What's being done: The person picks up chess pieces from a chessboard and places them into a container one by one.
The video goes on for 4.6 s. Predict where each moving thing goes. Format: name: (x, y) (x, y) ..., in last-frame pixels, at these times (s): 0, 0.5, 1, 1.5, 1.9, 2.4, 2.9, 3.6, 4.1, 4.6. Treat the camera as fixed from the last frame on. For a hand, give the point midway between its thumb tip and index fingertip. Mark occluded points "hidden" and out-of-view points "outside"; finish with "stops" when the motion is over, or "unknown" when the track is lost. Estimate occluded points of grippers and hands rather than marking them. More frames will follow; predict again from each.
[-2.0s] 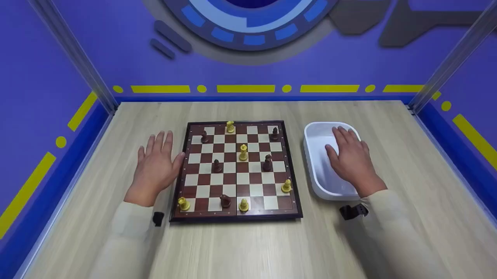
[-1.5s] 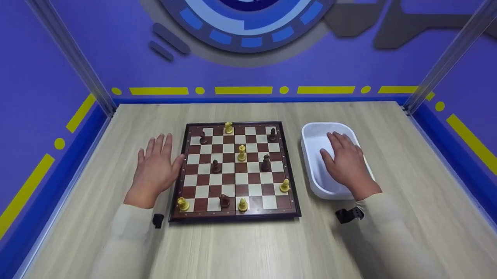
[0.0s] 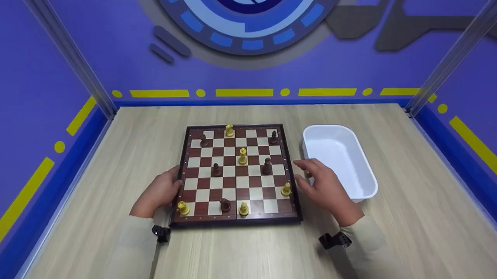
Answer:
small yellow chess pawn: (287, 189) (287, 189) (284, 191) (285, 190) (285, 190) (284, 191) (285, 190) (292, 180) (302, 171) (314, 165)
right hand: (297, 172) (286, 180) (283, 188) (285, 190) (285, 190) (285, 190) (285, 190) (294, 180) (304, 172) (318, 164)

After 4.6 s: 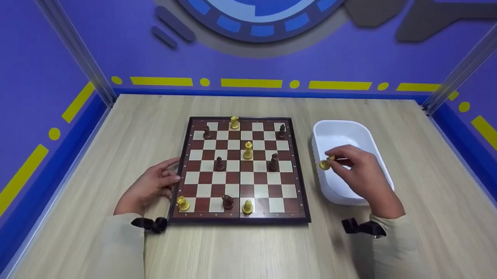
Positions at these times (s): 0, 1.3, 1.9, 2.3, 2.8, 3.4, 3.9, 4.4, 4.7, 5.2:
small yellow chess pawn: (326, 164) (335, 170) (323, 163) stops
right hand: (330, 162) (339, 167) (338, 166) (331, 165) (315, 167) (290, 179) (271, 191) (259, 202) (252, 205) (248, 207)

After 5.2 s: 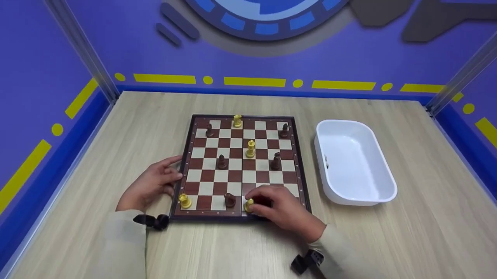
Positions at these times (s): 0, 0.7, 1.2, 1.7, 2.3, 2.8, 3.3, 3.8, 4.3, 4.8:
yellow chess bishop: (248, 205) (264, 188) (293, 164) (315, 152) (332, 152) (337, 156) (336, 164) stops
right hand: (250, 206) (266, 187) (298, 162) (320, 150) (335, 149) (339, 153) (344, 156) (344, 155) (335, 153) (312, 145)

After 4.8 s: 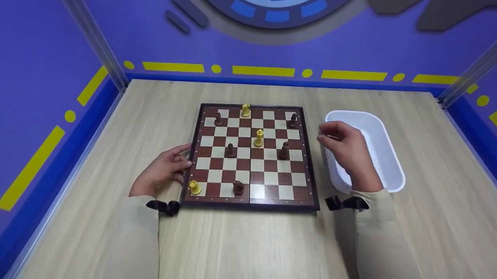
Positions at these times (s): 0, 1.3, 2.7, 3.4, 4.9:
tall dark brown chess piece: (284, 151) (284, 151) (285, 151) (295, 142) (336, 130)
right hand: (321, 135) (289, 146) (288, 147) (297, 140) (337, 126)

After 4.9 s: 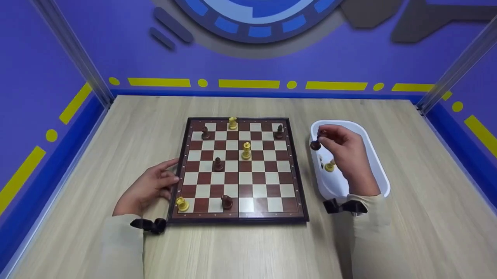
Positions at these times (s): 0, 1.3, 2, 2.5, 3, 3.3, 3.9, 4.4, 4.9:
right hand: (322, 136) (332, 140) (328, 140) (311, 143) (295, 143) (293, 137) (284, 131) stops

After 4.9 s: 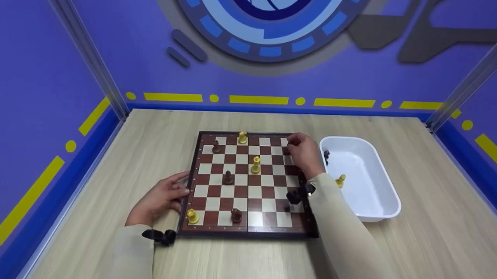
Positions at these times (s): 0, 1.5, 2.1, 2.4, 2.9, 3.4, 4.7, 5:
dark brown chess bishop: (288, 148) (304, 148) (319, 149) (323, 150) (334, 155) (337, 161) hidden hidden
right hand: (291, 145) (307, 144) (322, 145) (327, 146) (339, 150) (341, 156) (321, 155) (313, 155)

